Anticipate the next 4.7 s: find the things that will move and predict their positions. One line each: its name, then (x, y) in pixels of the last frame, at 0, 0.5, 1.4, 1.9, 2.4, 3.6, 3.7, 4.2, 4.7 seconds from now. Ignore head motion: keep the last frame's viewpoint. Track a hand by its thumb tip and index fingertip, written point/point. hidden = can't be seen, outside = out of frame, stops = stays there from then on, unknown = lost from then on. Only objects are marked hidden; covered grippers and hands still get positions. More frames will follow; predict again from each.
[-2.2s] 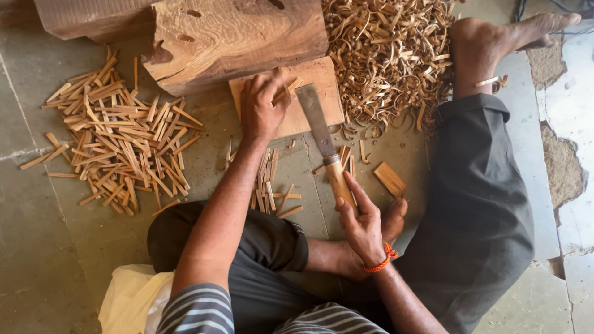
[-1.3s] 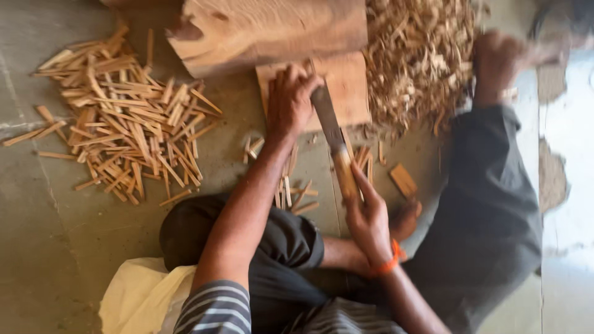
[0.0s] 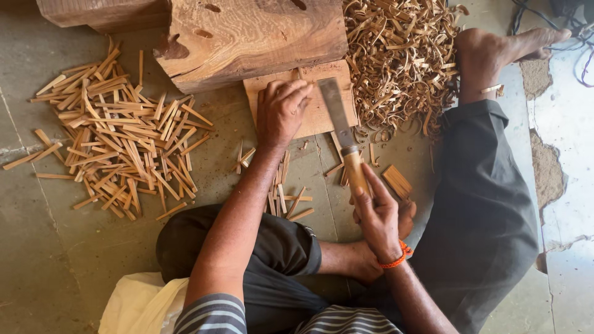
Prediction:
wide chisel with wooden handle: (348, 147) (335, 156) (347, 154) (365, 154) (362, 144) (343, 140) (343, 140) (344, 141) (344, 135)
thin wooden stick: (301, 78) (303, 81) (243, 75) (229, 168) hidden hidden hidden hidden hidden
thin wooden stick: hidden hidden hidden hidden hidden (273, 137) (279, 137) (291, 59) (288, 60)
left hand: (312, 101)/(310, 86) (307, 98)/(308, 98) (238, 86)/(237, 80) (208, 164)/(210, 157) (235, 161)/(210, 145) (269, 132)/(265, 132) (278, 137)/(271, 131) (301, 83)/(300, 69) (295, 83)/(299, 68)
right hand: (358, 191)/(364, 166) (346, 200)/(353, 174) (351, 194)/(357, 170) (362, 191)/(368, 167) (359, 179)/(368, 155) (343, 179)/(352, 156) (343, 180)/(351, 157) (346, 178)/(354, 156) (349, 180)/(356, 156)

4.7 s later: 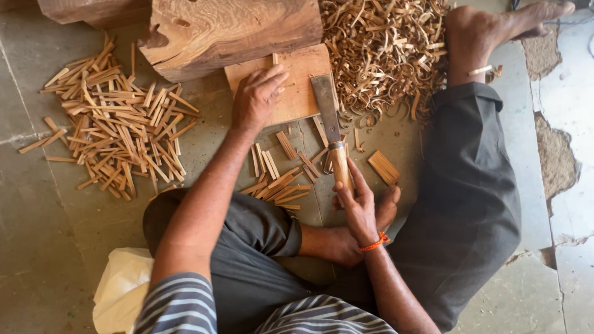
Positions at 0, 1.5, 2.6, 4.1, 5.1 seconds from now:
wide chisel with wooden handle: (334, 139) (337, 129) (307, 140) (319, 138) (308, 125)
left hand: (284, 88)/(286, 73) (291, 91)/(288, 80) (284, 94)/(287, 89) (288, 85)/(285, 78) (290, 88)/(294, 82)
right hand: (338, 186)/(348, 161) (336, 181)/(349, 153) (315, 179)/(323, 153) (329, 181)/(336, 158) (316, 162)/(324, 140)

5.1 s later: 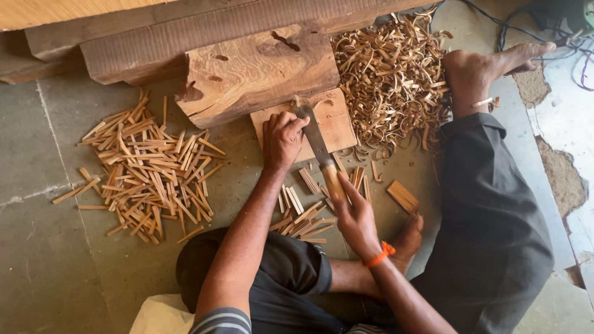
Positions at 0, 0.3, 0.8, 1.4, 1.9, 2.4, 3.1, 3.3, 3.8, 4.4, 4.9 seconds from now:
wide chisel with wooden handle: (325, 161) (324, 151) (335, 169) (318, 148) (318, 153) (341, 177) (338, 175) (342, 174) (345, 174) (317, 161) (309, 158)
thin wooden stick: (298, 106) (297, 106) (296, 106) (294, 94) (297, 108) (279, 107) (251, 134) (223, 139) (273, 143) (279, 112) (272, 111)
left hand: (303, 127)/(307, 122) (301, 124)/(302, 110) (303, 121)/(299, 110) (301, 123)/(305, 119) (299, 123)/(299, 116) (261, 109)/(258, 98) (224, 135)/(222, 124) (204, 143)/(201, 134) (265, 135)/(260, 128) (284, 126)/(281, 117) (286, 131)/(286, 124)
right hand: (336, 195)/(341, 174) (343, 185)/(337, 166) (347, 209)/(351, 185) (324, 180)/(332, 158) (326, 189)/(329, 167) (350, 214)/(353, 191) (345, 210)/(349, 188) (348, 209)/(352, 186) (354, 212)/(358, 188) (331, 197)/(334, 175) (320, 195)/(325, 173)

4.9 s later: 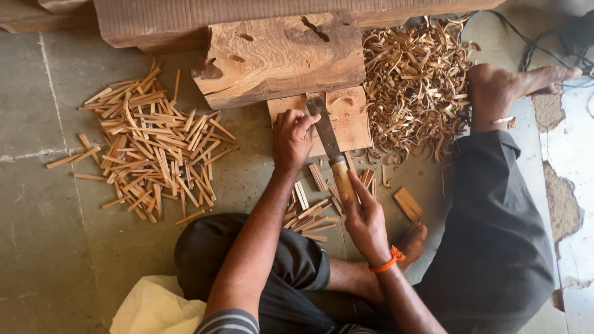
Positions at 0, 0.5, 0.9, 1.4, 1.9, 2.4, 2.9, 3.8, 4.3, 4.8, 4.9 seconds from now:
wide chisel with wooden handle: (336, 158) (347, 157) (358, 164) (364, 192) (363, 193) (361, 177) (359, 173) (360, 175) (356, 178) (376, 177) (375, 178)
thin wooden stick: (308, 105) (311, 105) (317, 105) (232, 139) stops
thin wooden stick: hidden hidden hidden hidden hidden hidden hidden (307, 193) (350, 174) hidden hidden
left hand: (313, 126)/(316, 119) (318, 120)/(315, 116) (316, 119)/(313, 115) (306, 121)/(301, 113) (314, 125)/(316, 120) (299, 204)/(294, 190) (300, 186)/(297, 182) (302, 191)/(309, 192) (343, 177)/(344, 180) (326, 181)/(324, 177) (321, 173)/(321, 169)
right hand: (343, 197)/(349, 175) (353, 200)/(358, 176) (365, 209)/(370, 184) (369, 236)/(373, 212) (374, 229)/(378, 210) (374, 210)/(371, 194) (373, 206)/(369, 189) (371, 208)/(368, 191) (367, 211)/(366, 194) (403, 208)/(399, 193) (401, 207)/(397, 193)

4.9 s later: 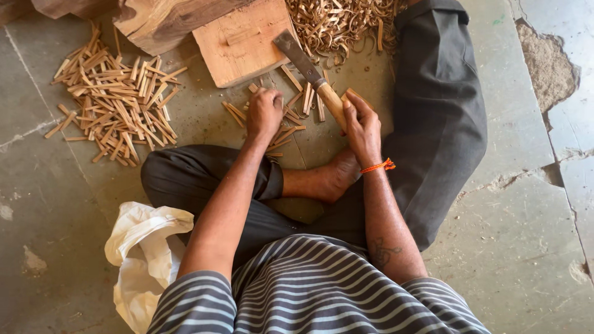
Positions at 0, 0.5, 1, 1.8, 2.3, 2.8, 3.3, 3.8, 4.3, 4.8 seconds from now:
wide chisel with wooden handle: (316, 81) (317, 80) (317, 85) (321, 89) (323, 95) (316, 81) (291, 88) (280, 80) (310, 76) (317, 99)
thin wooden stick: hidden (265, 103) (293, 59) (263, 98) (256, 46) (252, 33) (252, 32) (249, 33) (235, 35) hidden
left hand: (280, 97)/(280, 94) (262, 98)/(261, 94) (272, 50)/(274, 52) (255, 84)/(254, 75) (252, 35)/(252, 35) (262, 50)/(253, 37) (260, 49)/(258, 44) (259, 47)/(256, 43) (239, 41)/(238, 38) (243, 39)/(238, 47)
right hand: (345, 101)/(347, 92) (341, 104)/(344, 95) (341, 110)/(345, 100) (341, 115)/(348, 103) (337, 128)/(346, 110) (329, 123)/(337, 99) (305, 127)/(311, 104) (294, 114)/(297, 90) (317, 117)/(326, 96) (324, 136)/(332, 114)

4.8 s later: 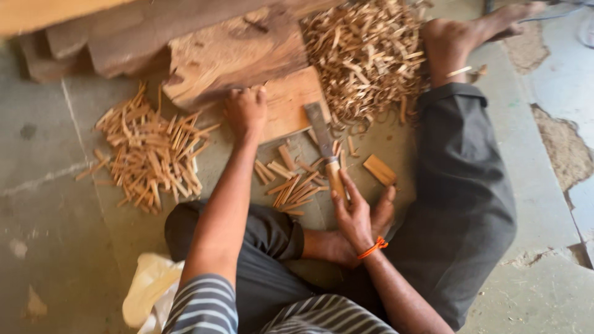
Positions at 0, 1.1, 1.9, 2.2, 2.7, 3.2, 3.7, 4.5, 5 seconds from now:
wide chisel with wooden handle: (329, 156) (340, 142) (341, 145) (340, 146) (338, 144) (332, 144) (309, 147) (306, 152) (302, 127)
thin wooden stick: hidden (276, 135) (266, 119) (268, 97) (270, 86) (265, 89) (273, 88) (269, 90) (274, 79)
left hand: (260, 90)/(254, 97) (279, 146)/(279, 135) (270, 122)/(265, 109) (273, 102)/(266, 100) (280, 106)/(277, 89) (279, 106)/(276, 90) (280, 109)/(276, 92) (271, 104)/(274, 103) (276, 106)/(280, 103)
right hand: (334, 192)/(342, 171) (364, 165)/(362, 156) (363, 171)/(362, 162) (359, 172)/(359, 163) (348, 178)/(355, 161) (346, 181)/(352, 162) (325, 183)/(330, 163) (318, 185)/(324, 166) (316, 159)/(319, 144)

